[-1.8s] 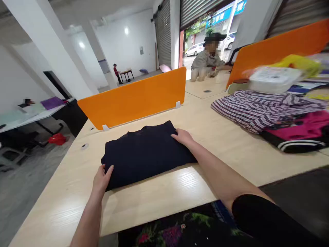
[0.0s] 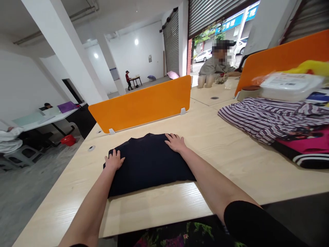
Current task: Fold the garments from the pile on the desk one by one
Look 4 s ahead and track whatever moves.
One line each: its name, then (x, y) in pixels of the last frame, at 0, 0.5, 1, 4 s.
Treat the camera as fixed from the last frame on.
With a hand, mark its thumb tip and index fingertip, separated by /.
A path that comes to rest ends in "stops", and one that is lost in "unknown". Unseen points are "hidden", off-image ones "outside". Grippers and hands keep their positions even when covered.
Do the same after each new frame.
dark navy top: (148, 163) (151, 161) (154, 171) (145, 186)
left hand: (126, 155)/(120, 150) (145, 160)/(144, 153) (147, 165)/(147, 159) (117, 209)/(118, 197)
right hand: (165, 140)/(166, 134) (170, 139)/(176, 133) (180, 158)/(180, 155) (162, 172)/(165, 169)

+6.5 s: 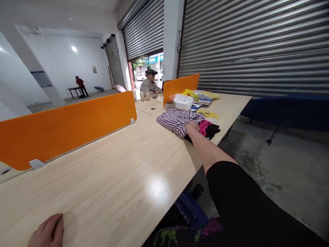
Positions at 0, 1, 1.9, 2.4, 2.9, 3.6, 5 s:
purple and white striped shirt: (177, 121) (129, 182) (65, 227) (62, 226) (66, 237) (103, 228) (84, 236)
right hand: (187, 122)/(187, 125) outside (121, 233)/(120, 234) (126, 202)/(128, 204) (125, 180)/(120, 174) (156, 183)/(155, 191) (143, 119)/(141, 120)

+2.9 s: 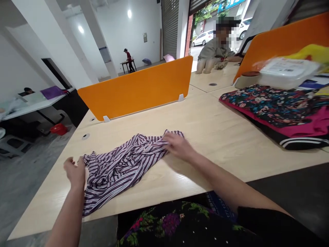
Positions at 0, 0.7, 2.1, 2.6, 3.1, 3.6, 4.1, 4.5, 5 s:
purple and white striped shirt: (123, 165) (145, 172) (137, 168) (133, 167) (140, 164) (143, 162) (143, 166) (150, 166) (151, 165)
left hand: (90, 155)/(83, 152) (101, 166)/(99, 172) unknown
right hand: (166, 148)/(162, 141) (197, 161)/(194, 167) (213, 82)/(209, 85) (159, 130)/(158, 127) (182, 130)/(183, 133) (184, 160)/(181, 161) (174, 180)/(165, 170) (215, 173)/(214, 178) (164, 144)/(160, 144)

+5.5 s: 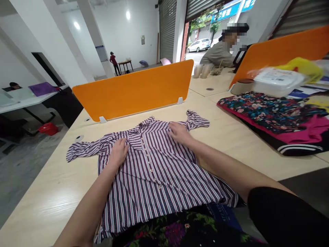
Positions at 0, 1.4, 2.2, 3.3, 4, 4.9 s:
purple and white striped shirt: (153, 172) (145, 163) (148, 164) (149, 165) (151, 169) (151, 168)
left hand: (129, 146)/(127, 139) (119, 155)/(117, 146) (108, 185)/(109, 172) (124, 224)/(126, 217) (110, 218)/(114, 216) (148, 218)/(149, 193)
right hand: (171, 131)/(169, 126) (150, 127)/(152, 121) (177, 153)/(173, 143) (189, 194)/(187, 192) (171, 194)/(169, 193) (191, 184)/(190, 178)

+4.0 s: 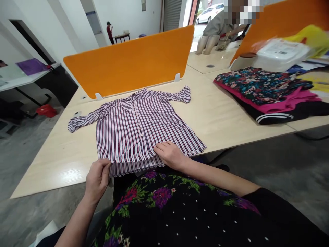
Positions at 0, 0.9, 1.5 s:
left hand: (107, 166)/(110, 165) (138, 170)/(140, 153) (130, 136)/(131, 129)
right hand: (157, 152)/(156, 152) (175, 146)/(175, 142) (131, 141)/(130, 141)

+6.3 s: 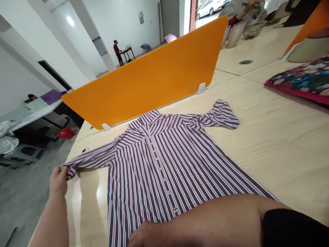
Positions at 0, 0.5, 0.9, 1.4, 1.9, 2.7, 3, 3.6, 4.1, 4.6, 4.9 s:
purple and white striped shirt: (165, 178) (165, 178) (166, 179) (163, 175) (165, 178) (165, 180) (163, 176) (166, 176) (167, 178) (168, 184) (168, 185)
right hand: outside outside outside (139, 220)/(136, 219) (240, 111)/(230, 110) (259, 90)/(253, 91) (311, 114)/(304, 117) (287, 121)/(272, 121) (266, 115)/(262, 115) (164, 140)/(167, 143) (158, 135)/(161, 136)

